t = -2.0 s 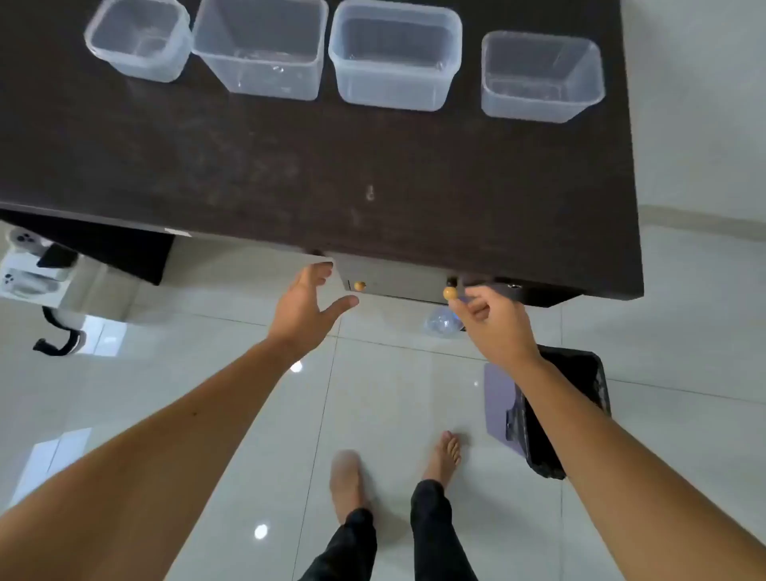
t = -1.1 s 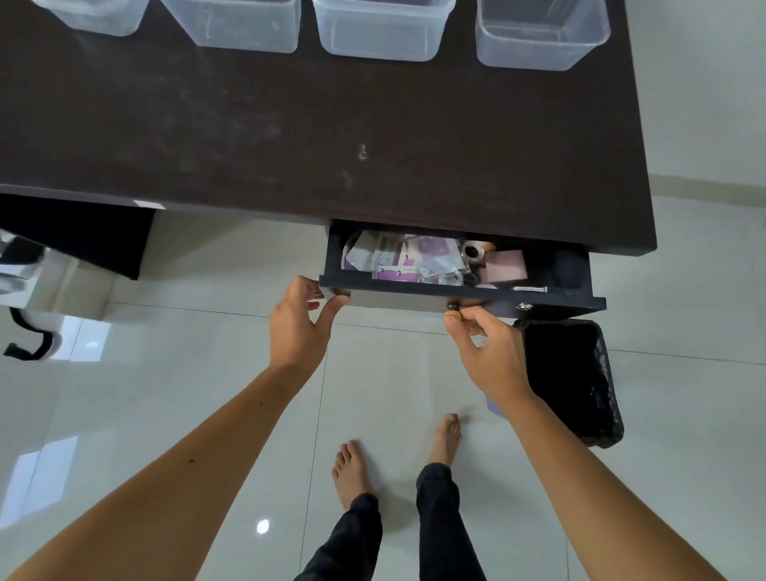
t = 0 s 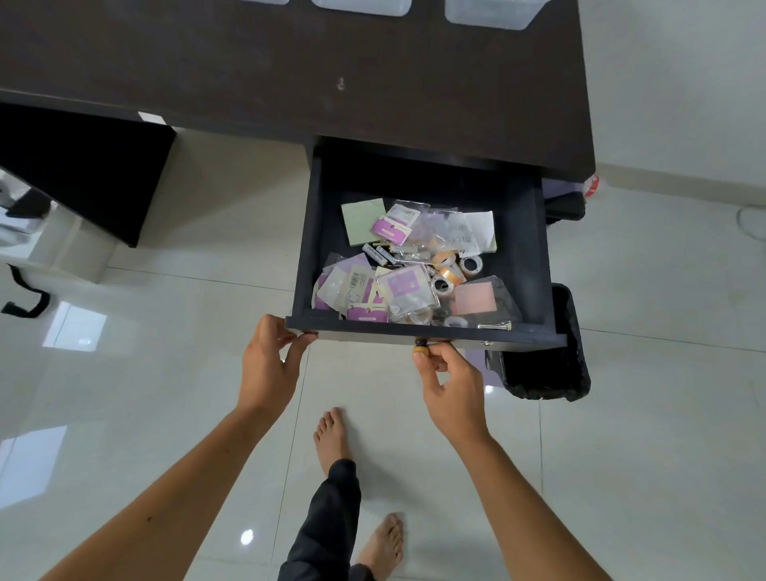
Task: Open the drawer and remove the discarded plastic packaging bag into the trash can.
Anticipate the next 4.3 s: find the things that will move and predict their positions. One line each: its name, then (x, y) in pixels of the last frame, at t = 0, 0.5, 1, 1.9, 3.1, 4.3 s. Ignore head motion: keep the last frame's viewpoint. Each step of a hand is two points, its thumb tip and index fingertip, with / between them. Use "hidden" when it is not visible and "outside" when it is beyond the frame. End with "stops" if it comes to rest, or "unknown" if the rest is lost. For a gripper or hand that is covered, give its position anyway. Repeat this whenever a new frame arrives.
bunch of plastic bags with magenta labels: (397, 224) (397, 224) (397, 224) (398, 230) (393, 227) (374, 256)
left hand: (309, 337)/(292, 336) (311, 340)/(290, 325) (358, 276)/(338, 244) (396, 234)/(380, 199) (385, 221)/(366, 200) (372, 249)/(371, 239)
right hand: (420, 355)/(421, 352) (419, 371)/(418, 354) (445, 272)/(454, 256) (447, 243)/(451, 243) (431, 250)/(434, 239) (457, 242)/(462, 239)

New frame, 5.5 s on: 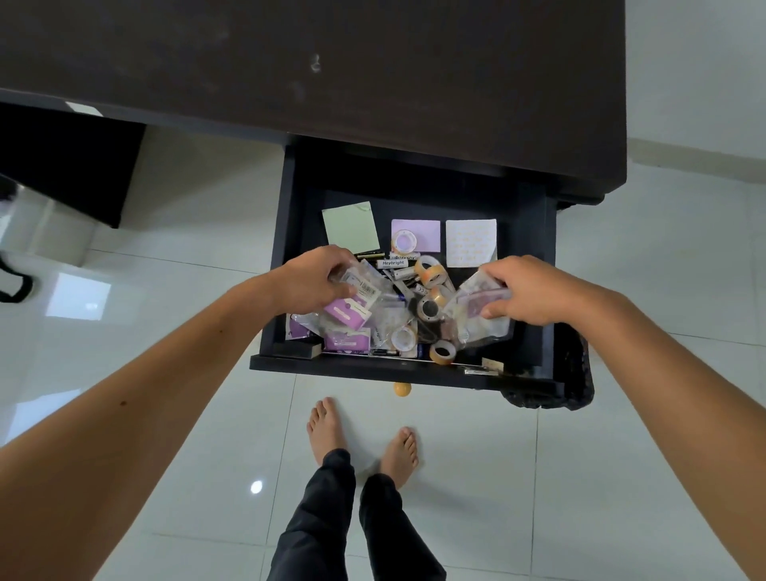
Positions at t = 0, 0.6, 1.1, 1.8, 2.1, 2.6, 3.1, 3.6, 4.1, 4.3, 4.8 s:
bunch of plastic bags with magenta labels: (357, 297) (348, 303) (281, 219) (254, 228) (277, 278) (312, 313) (312, 313) (245, 302) (202, 290) (216, 273) (332, 225)
bunch of plastic bags with lilac labels: (481, 307) (485, 286) (386, 290) (346, 309) (393, 285) (415, 293) (409, 297) (348, 295) (344, 302) (376, 262) (472, 211)
left hand: (355, 289)/(352, 282) (349, 291)/(352, 274) (261, 229)/(269, 218) (236, 241)/(246, 231) (264, 268)/(274, 258) (311, 304)/(312, 276) (310, 305)/(311, 279) (236, 296)/(240, 281) (183, 293)/(206, 273) (197, 278)/(214, 270) (321, 231)/(315, 234)
right hand: (481, 315)/(497, 302) (481, 291)/(478, 277) (383, 302)/(391, 294) (354, 315)/(364, 312) (396, 296)/(399, 284) (419, 306)/(414, 286) (416, 306)/(413, 289) (350, 303)/(360, 296) (346, 308)/(357, 299) (376, 273)/(393, 269) (461, 236)/(461, 218)

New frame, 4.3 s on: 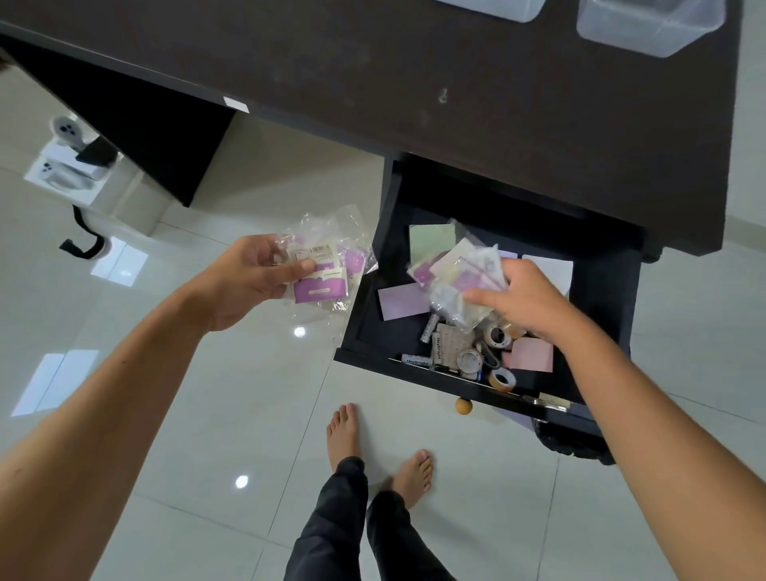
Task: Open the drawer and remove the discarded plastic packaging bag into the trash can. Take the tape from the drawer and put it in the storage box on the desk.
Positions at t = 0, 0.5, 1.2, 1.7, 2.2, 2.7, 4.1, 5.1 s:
bunch of plastic bags with magenta labels: (327, 266) (436, 241) (638, 321) (754, 385) (682, 429) (635, 407) hidden hidden
bunch of plastic bags with lilac labels: (461, 281) (571, 251) (678, 327) outside (710, 436) (653, 417) hidden hidden
left hand: (319, 268)/(318, 263) (426, 245)/(418, 247) (639, 314)/(635, 313) outside/(760, 374) (682, 407)/(662, 400) (650, 400)/(595, 359) (526, 303)/(520, 269) (476, 276)/(475, 255)
right hand: (461, 292)/(476, 291) (557, 272)/(558, 256) (668, 334)/(663, 315) outside (694, 435)/(709, 426) (669, 421)/(688, 418) (606, 343)/(620, 309) (520, 325)/(515, 301)

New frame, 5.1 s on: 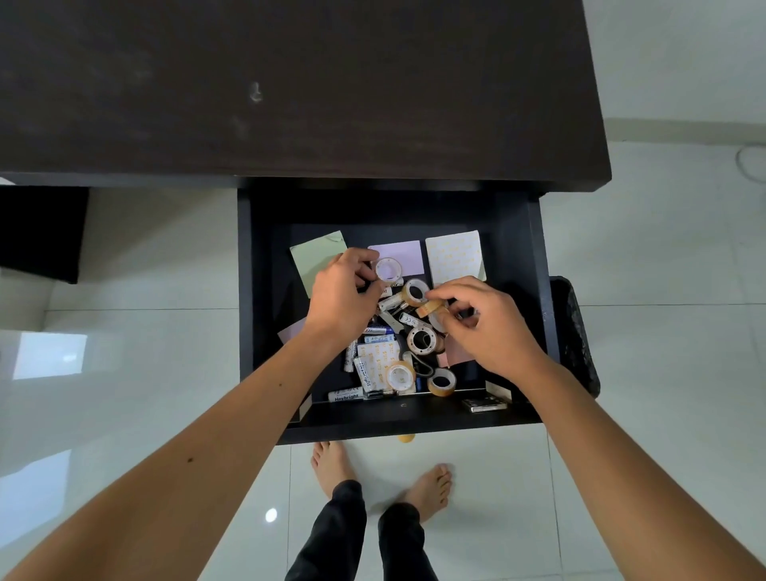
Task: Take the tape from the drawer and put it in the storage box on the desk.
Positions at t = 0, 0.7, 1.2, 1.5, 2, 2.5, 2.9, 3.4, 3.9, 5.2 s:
small yellowish tape roll: (388, 271) (390, 276) (389, 264) (383, 271) (377, 278) (375, 274) (374, 277) (367, 278) (369, 274) (361, 273)
small yellowish tape roll: (431, 307) (433, 284) (405, 270) (394, 275) (385, 278) (383, 274) (382, 279) (376, 279) (379, 274) (369, 276)
small yellowish tape roll: (415, 292) (436, 307) (413, 295) (403, 303) (401, 279) (395, 276) (391, 281) (386, 281) (388, 275) (376, 281)
small yellowish tape roll: hidden hidden hidden hidden hidden hidden (427, 285) (432, 293) (399, 276) (383, 286)
right hand: (442, 319)/(428, 295) (441, 287)/(439, 274) (417, 273)/(418, 261) (407, 279)/(406, 265) (417, 266)/(414, 252) (410, 264)/(410, 254) (439, 262)/(430, 253) (437, 286)/(431, 273) (411, 267)/(410, 258) (462, 321)/(453, 297)

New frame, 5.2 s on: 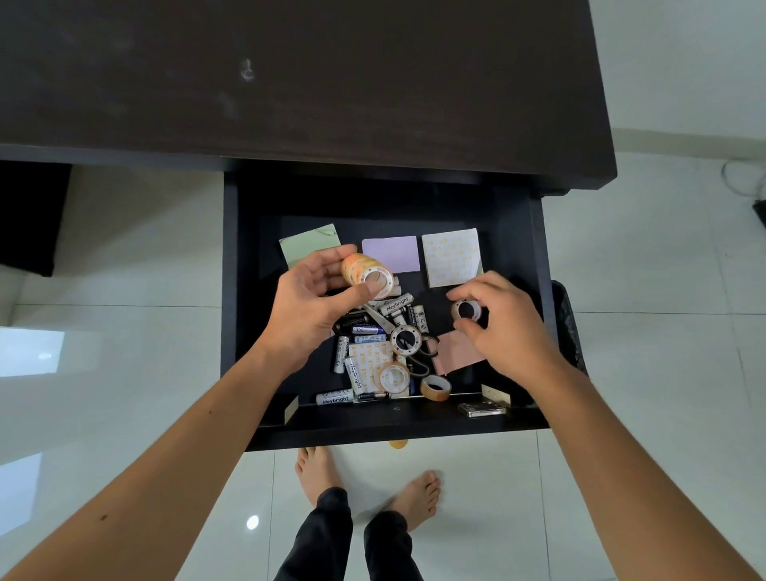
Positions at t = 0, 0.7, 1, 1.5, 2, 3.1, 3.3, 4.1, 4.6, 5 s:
small yellowish tape roll: (354, 267) (326, 269) (318, 280) (319, 293) (316, 297) (316, 295) (316, 295) (319, 297) (304, 292) (188, 217)
small yellowish tape roll: (363, 272) (334, 274) (327, 285) (328, 298) (326, 302) (326, 299) (326, 299) (328, 301) (313, 298) (196, 222)
small yellowish tape roll: (370, 277) (341, 278) (335, 290) (337, 304) (335, 308) (335, 304) (335, 305) (336, 305) (322, 304) (201, 227)
small yellowish tape roll: (377, 281) (349, 283) (343, 293) (346, 308) (344, 310) (344, 306) (344, 306) (345, 306) (332, 306) (220, 236)
small yellowish tape roll: (467, 311) (412, 341) (410, 355) (414, 377) (412, 377) (453, 364) (452, 375) (449, 381) (432, 354) (343, 240)
small yellowish tape roll: (406, 340) (406, 340) (407, 362) (410, 382) (406, 381) (447, 367) (446, 378) (442, 383) (423, 352) (336, 242)
small yellowish tape roll: (393, 377) (393, 377) (393, 377) (393, 377) (395, 383) (441, 366) (440, 377) (433, 381) (413, 349) (326, 244)
small yellowish tape roll: (436, 387) (436, 387) (436, 387) (436, 387) (436, 387) (436, 387) (436, 387) (425, 386) (403, 352) (306, 243)
left hand: (376, 289)/(356, 253) (346, 293)/(326, 254) (339, 306)/(315, 267) (343, 321)/(318, 278) (342, 326)/(315, 282) (337, 320)/(315, 282) (338, 320)/(316, 282) (340, 321)/(317, 282) (324, 323)/(301, 274) (191, 238)/(174, 192)
right hand: (458, 322)/(450, 297) (405, 359)/(392, 315) (410, 364)/(394, 341) (409, 399)/(381, 382) (396, 401)/(384, 386) (441, 387)/(427, 364) (439, 404)/(421, 380) (437, 400)/(413, 372) (416, 375)/(391, 341) (303, 264)/(284, 218)

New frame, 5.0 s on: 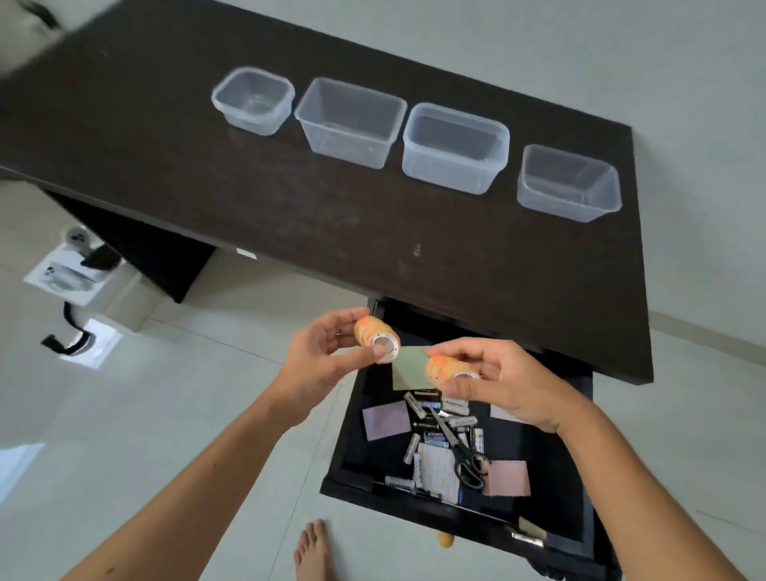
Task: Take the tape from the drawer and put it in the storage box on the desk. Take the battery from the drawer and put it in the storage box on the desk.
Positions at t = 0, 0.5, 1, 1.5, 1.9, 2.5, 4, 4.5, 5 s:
small yellowish tape roll: (367, 329) (302, 215) (231, 98) (227, 71) (232, 85) (232, 85) hidden hidden hidden
small yellowish tape roll: (373, 335) (308, 218) (236, 96) (231, 74) (236, 93) (236, 93) hidden hidden hidden
small yellowish tape roll: (379, 341) (313, 219) (239, 93) (233, 73) (238, 98) (238, 98) hidden hidden hidden
small yellowish tape roll: (384, 347) (319, 228) (248, 105) (241, 89) (250, 105) (250, 105) hidden hidden hidden
small yellowish tape roll: (461, 375) (402, 226) (301, 76) (265, 68) (259, 97) (259, 97) hidden hidden hidden
small yellowish tape roll: (452, 373) (395, 231) (300, 85) (266, 74) (270, 91) (270, 91) hidden hidden hidden
small yellowish tape roll: (443, 370) (387, 226) (292, 80) (262, 70) (252, 84) (252, 84) hidden hidden hidden
small yellowish tape roll: (434, 368) (379, 220) (284, 75) (257, 65) (250, 82) (250, 82) hidden hidden hidden
white AA battery: hidden hidden hidden hidden hidden hidden (411, 410) (427, 404) (424, 406)
white AA battery: hidden hidden hidden hidden hidden hidden (457, 424) (474, 411) (479, 411)
left hand: (383, 351)/(368, 316) (317, 220)/(303, 198) (240, 94)/(229, 82) (234, 81)/(222, 55) (225, 77)/(214, 57) (253, 113)/(239, 89) (412, 416)/(424, 399) (418, 397)/(431, 394) (428, 411)/(428, 401)
right hand: (441, 386)/(429, 351) (387, 228)/(382, 207) (279, 72)/(285, 57) (247, 68)/(256, 54) (251, 70)/(255, 49) (332, 105)/(337, 77) (459, 424)/(450, 410) (461, 415)/(454, 405) (455, 418)/(458, 411)

